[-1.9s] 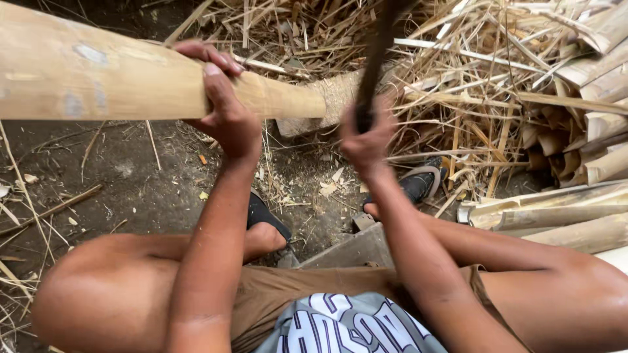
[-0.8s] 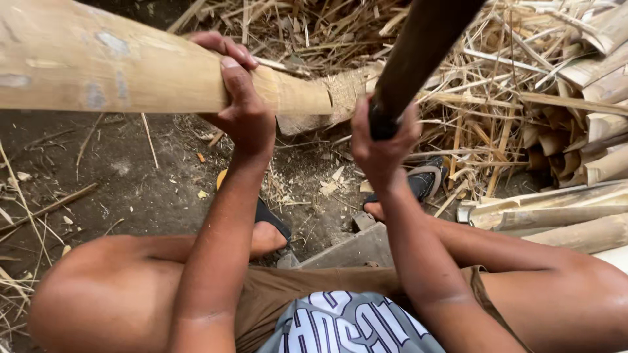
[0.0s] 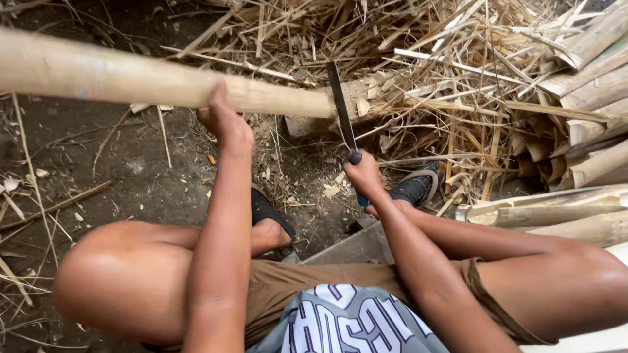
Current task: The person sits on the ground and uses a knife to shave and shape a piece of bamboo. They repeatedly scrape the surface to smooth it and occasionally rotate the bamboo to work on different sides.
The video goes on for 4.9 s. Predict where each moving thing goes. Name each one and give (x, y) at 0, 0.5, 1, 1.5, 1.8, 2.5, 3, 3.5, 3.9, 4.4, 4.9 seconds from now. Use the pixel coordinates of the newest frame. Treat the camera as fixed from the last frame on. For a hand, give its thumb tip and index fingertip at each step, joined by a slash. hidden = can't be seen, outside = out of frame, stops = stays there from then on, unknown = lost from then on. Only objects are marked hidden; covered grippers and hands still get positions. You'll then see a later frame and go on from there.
split bamboo piece: (172, 84) (232, 51) (248, 144) (238, 125) (227, 71) (191, 192) (180, 191) (189, 187) (177, 165) (161, 140) (176, 105)
machete with dark handle: (343, 120) (359, 75) (348, 133) (341, 106) (353, 115) (246, 140) (264, 119) (180, 118) (227, 123) (193, 100) (258, 97)
left hand: (223, 84)/(212, 77) (277, 67)/(275, 70) (245, 137)/(252, 140) (296, 102)/(282, 86) (209, 29)/(196, 20) (136, 172)/(55, 154) (125, 180)/(22, 145) (133, 177)/(13, 136) (118, 152)/outside (81, 142)/outside (52, 126)/(86, 122)
right hand: (348, 161)/(352, 159) (347, 133)/(354, 130) (339, 169)/(343, 170) (339, 163)/(345, 161) (344, 168)/(352, 165) (298, 216)/(309, 200) (307, 213)/(316, 193) (309, 223)/(315, 202) (309, 208)/(314, 193) (305, 185)/(308, 170) (326, 156)/(330, 145)

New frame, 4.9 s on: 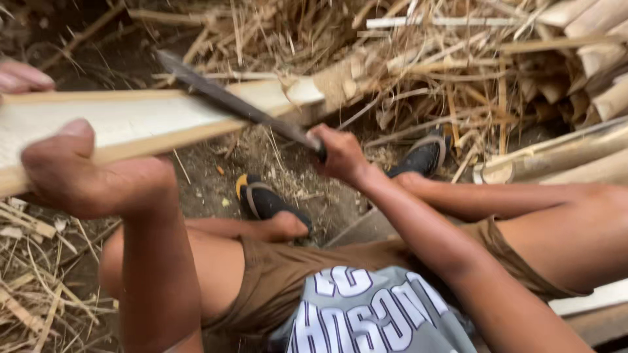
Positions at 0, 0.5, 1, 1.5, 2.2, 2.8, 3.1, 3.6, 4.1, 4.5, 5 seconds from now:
split bamboo piece: (167, 120) (153, 128) (202, 153) (199, 170) (182, 157) (160, 144) (135, 118) (163, 135) (148, 129) (144, 121) (193, 153)
machete with dark handle: (245, 110) (317, 105) (242, 96) (177, 132) (294, 105) (280, 112) (323, 112) (219, 114) (269, 110) (330, 96) (309, 141)
left hand: (77, 152)/(102, 148) (76, 138)/(21, 123) (174, 178)/(98, 170) (180, 195)/(79, 179) (125, 181)/(42, 167) (102, 167)/(24, 145) (16, 114)/(17, 77) (46, 140)/(104, 108) (27, 122)/(81, 102) outside/(58, 103) (127, 180)/(181, 144)
right hand: (319, 146)/(320, 135) (341, 146)/(345, 142) (301, 172)/(307, 157) (305, 195)/(304, 174) (322, 152)/(325, 145) (327, 152)/(330, 140) (333, 146)/(341, 142) (285, 186)/(290, 174) (294, 166)/(301, 172) (339, 130)/(345, 139) (348, 191)/(352, 193)

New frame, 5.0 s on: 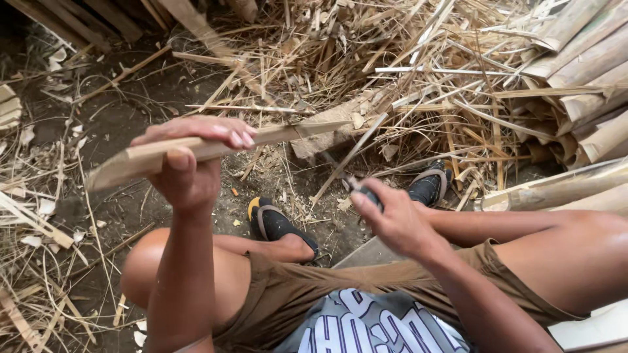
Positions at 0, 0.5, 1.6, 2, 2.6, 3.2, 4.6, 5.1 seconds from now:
split bamboo piece: (228, 143) (223, 135) (196, 124) (187, 117) (178, 96) (198, 94) (213, 83) (219, 73)
machete with dark handle: (322, 152) (336, 150) (359, 137) (259, 117) (278, 126) (321, 126) (341, 125) (341, 139)
left hand: (174, 158)/(217, 136) (143, 144)/(192, 129) (69, 119)/(122, 107) (62, 90)/(97, 84) (203, 93)/(135, 67) (174, 72)/(110, 48) (150, 50)/(121, 45) (242, 64)/(237, 64)
right hand: (355, 199)/(359, 203) (351, 177)/(355, 184) (359, 148)/(368, 154) (311, 171)/(318, 168) (330, 188)/(332, 190) (339, 161)/(344, 173) (348, 151)/(352, 167) (355, 161)/(350, 173)

